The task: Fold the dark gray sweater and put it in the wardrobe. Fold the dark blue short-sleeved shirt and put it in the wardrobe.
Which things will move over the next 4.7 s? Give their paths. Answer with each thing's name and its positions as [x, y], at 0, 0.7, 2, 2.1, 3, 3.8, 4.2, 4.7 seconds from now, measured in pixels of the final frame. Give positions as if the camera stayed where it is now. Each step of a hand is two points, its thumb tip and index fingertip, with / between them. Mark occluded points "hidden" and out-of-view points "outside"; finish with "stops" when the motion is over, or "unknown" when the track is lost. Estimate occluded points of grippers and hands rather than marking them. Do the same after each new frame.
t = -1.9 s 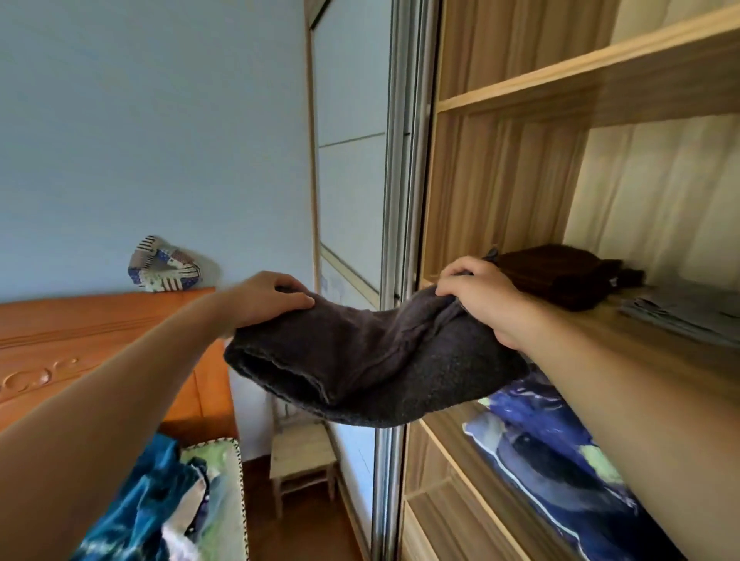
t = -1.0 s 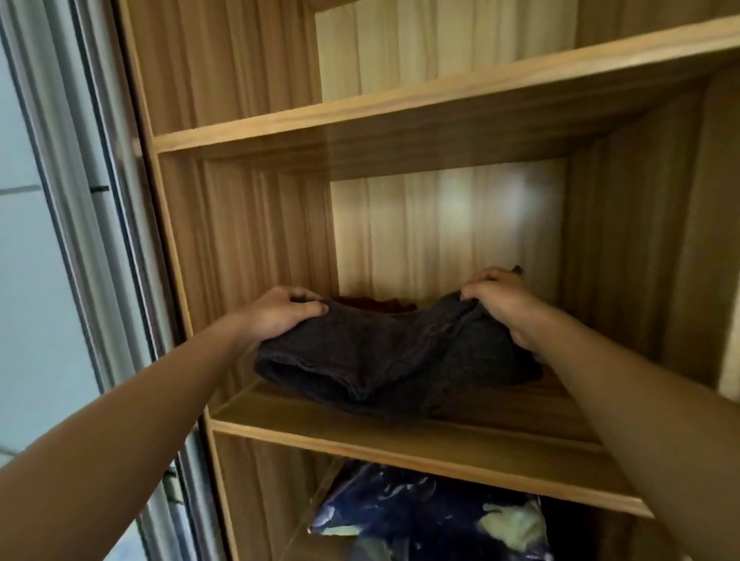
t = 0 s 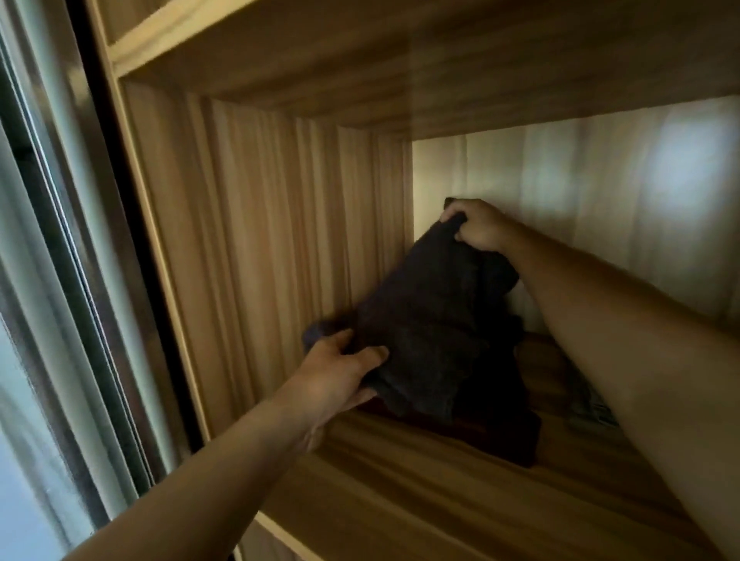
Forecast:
dark gray sweater: [428, 324] [431, 335] [401, 340] [404, 339] [383, 361] hidden hidden hidden
left hand: [384, 348]/[375, 335] [414, 324]/[405, 303] [399, 348]/[403, 320] [399, 349]/[402, 321] [586, 494]/[558, 473] unknown
right hand: [463, 235]/[440, 228] [419, 301]/[441, 282] [383, 416]/[419, 330] [398, 424]/[420, 338] outside unknown

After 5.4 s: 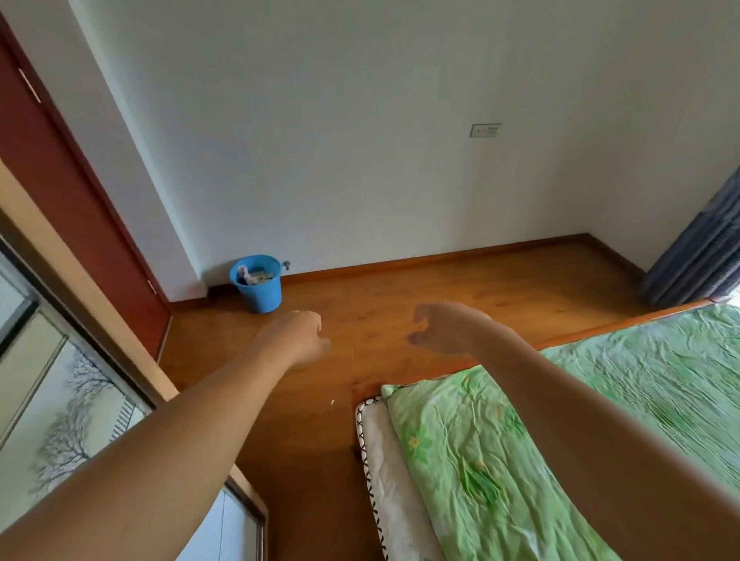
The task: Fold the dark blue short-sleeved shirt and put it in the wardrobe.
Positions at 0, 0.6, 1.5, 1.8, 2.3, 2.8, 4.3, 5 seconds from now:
left hand: [326, 339]/[320, 329] [354, 240]/[352, 235] [387, 190]/[391, 189] [434, 193]/[441, 193] [533, 185]/[539, 186] [615, 174]/[623, 176] outside outside
right hand: [406, 335]/[413, 316] [406, 243]/[414, 237] [419, 202]/[432, 206] [457, 209]/[472, 216] [559, 203]/[570, 212] [634, 193]/[646, 204] outside outside

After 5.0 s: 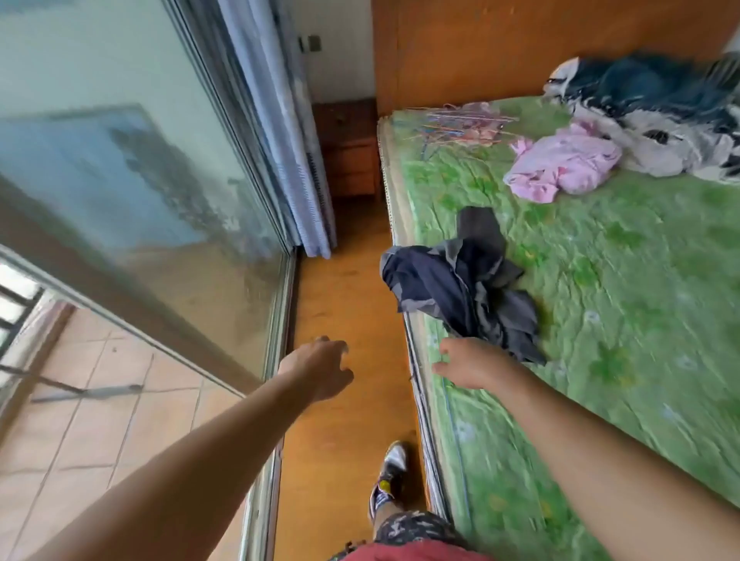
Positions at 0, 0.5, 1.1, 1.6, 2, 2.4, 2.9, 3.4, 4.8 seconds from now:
dark blue shirt with gray panel: [434, 283] [434, 283] [443, 282] [446, 286] [483, 264] [582, 260] [718, 244] [665, 275] [718, 260]
left hand: [350, 370]/[348, 349] [419, 267]/[421, 263] [435, 241]/[439, 244] [461, 255]/[469, 257] [521, 205]/[517, 205] [620, 175]/[635, 173] outside [713, 131]/outside outside
right hand: [433, 364]/[444, 354] [489, 300]/[502, 305] [457, 281]/[462, 284] [483, 274]/[484, 271] [530, 246]/[537, 256] [696, 248]/[704, 262] outside outside outside

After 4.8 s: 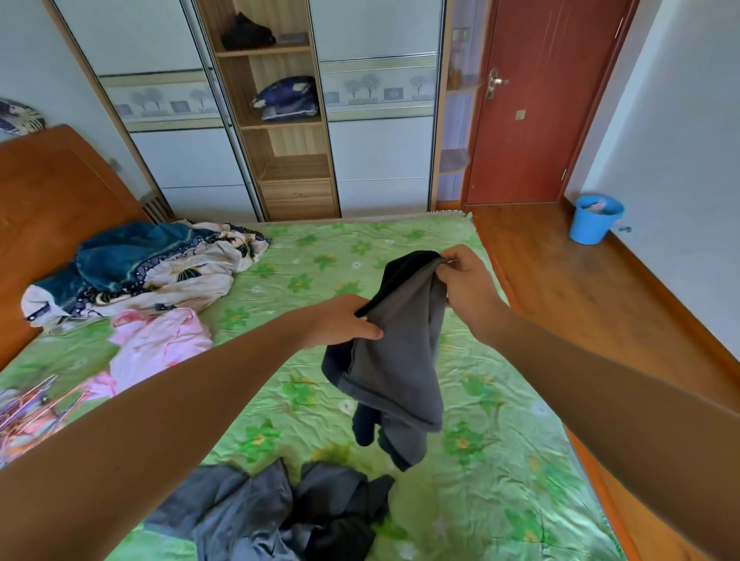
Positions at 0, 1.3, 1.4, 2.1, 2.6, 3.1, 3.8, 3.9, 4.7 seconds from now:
dark blue shirt with gray panel: [391, 353] [403, 355] [401, 350] [389, 349] [353, 298] [395, 353] [425, 362] [411, 362] [421, 375]
left hand: [385, 333]/[385, 326] [367, 250]/[349, 268] [355, 256]/[342, 265] [355, 227]/[389, 216] [319, 112]/[339, 109] [307, 294]/[319, 291] [402, 261]/[408, 278] [400, 256]/[404, 274] [347, 303]/[382, 284]
right hand: [442, 268]/[436, 266] [400, 290]/[422, 290] [414, 280]/[428, 283] [414, 279]/[407, 284] [393, 338]/[376, 327] [393, 278]/[391, 295] [419, 246]/[426, 259] [419, 275]/[421, 287] [464, 260]/[450, 257]

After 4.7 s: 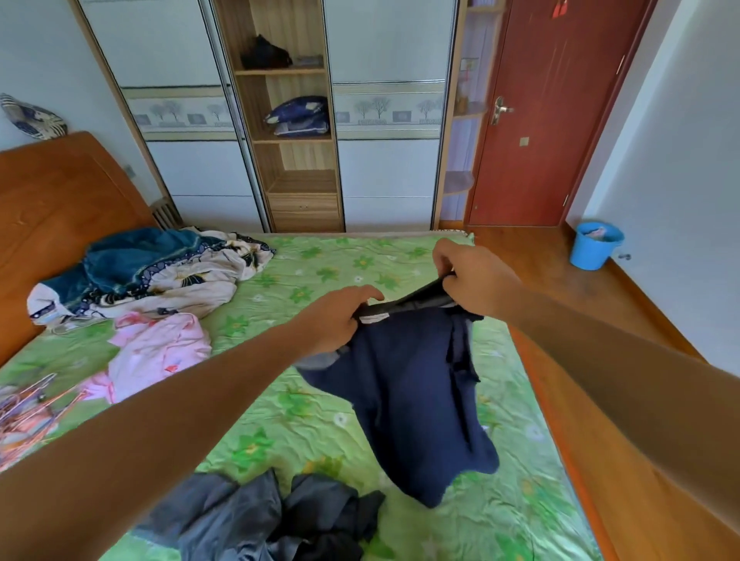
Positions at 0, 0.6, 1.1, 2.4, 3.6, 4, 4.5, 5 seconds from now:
dark blue shirt with gray panel: [414, 387] [396, 354] [411, 370] [436, 339] [433, 412] [432, 438] [441, 454] [441, 451]
left hand: [346, 314]/[381, 298] [339, 280]/[335, 293] [307, 247]/[330, 239] [378, 246]/[374, 246] [382, 504]/[390, 502] outside [384, 460]/[381, 454] [366, 400]/[365, 388]
right hand: [460, 278]/[447, 274] [483, 308]/[504, 285] [523, 280]/[488, 241] [553, 258]/[552, 260] [520, 491]/[511, 489] outside [467, 468]/[467, 469] [405, 400]/[401, 382]

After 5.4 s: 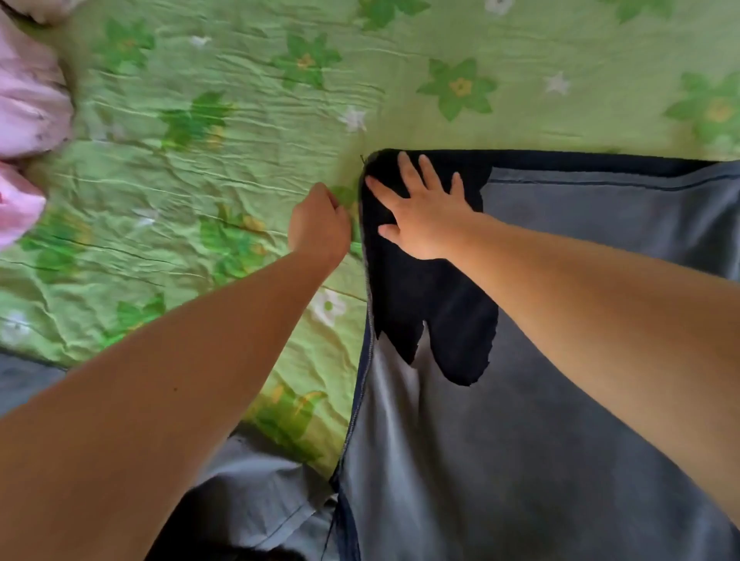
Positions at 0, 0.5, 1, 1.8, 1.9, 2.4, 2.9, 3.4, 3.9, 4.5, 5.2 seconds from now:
dark blue shirt with gray panel: [549, 387] [545, 404] [534, 440] [545, 439] [545, 439] [541, 439] [531, 338] [525, 395] [515, 430] [500, 366] [513, 372]
crumpled gray garment: [243, 503] [243, 503] [243, 503] outside [107, 538] stops
left hand: [335, 208]/[336, 209] [359, 439]/[347, 434] [334, 493]/[311, 475] [180, 558]/[188, 511] outside outside [443, 525]/[442, 458] outside [420, 512]/[406, 479] [431, 290]/[416, 237] [397, 540]/[389, 482]
right hand: [381, 226]/[372, 178] [366, 339]/[381, 340] [462, 451]/[463, 400] outside outside outside outside/[625, 502] outside [663, 546]/[681, 536] [613, 302]/[640, 248] [641, 551]/[632, 494]

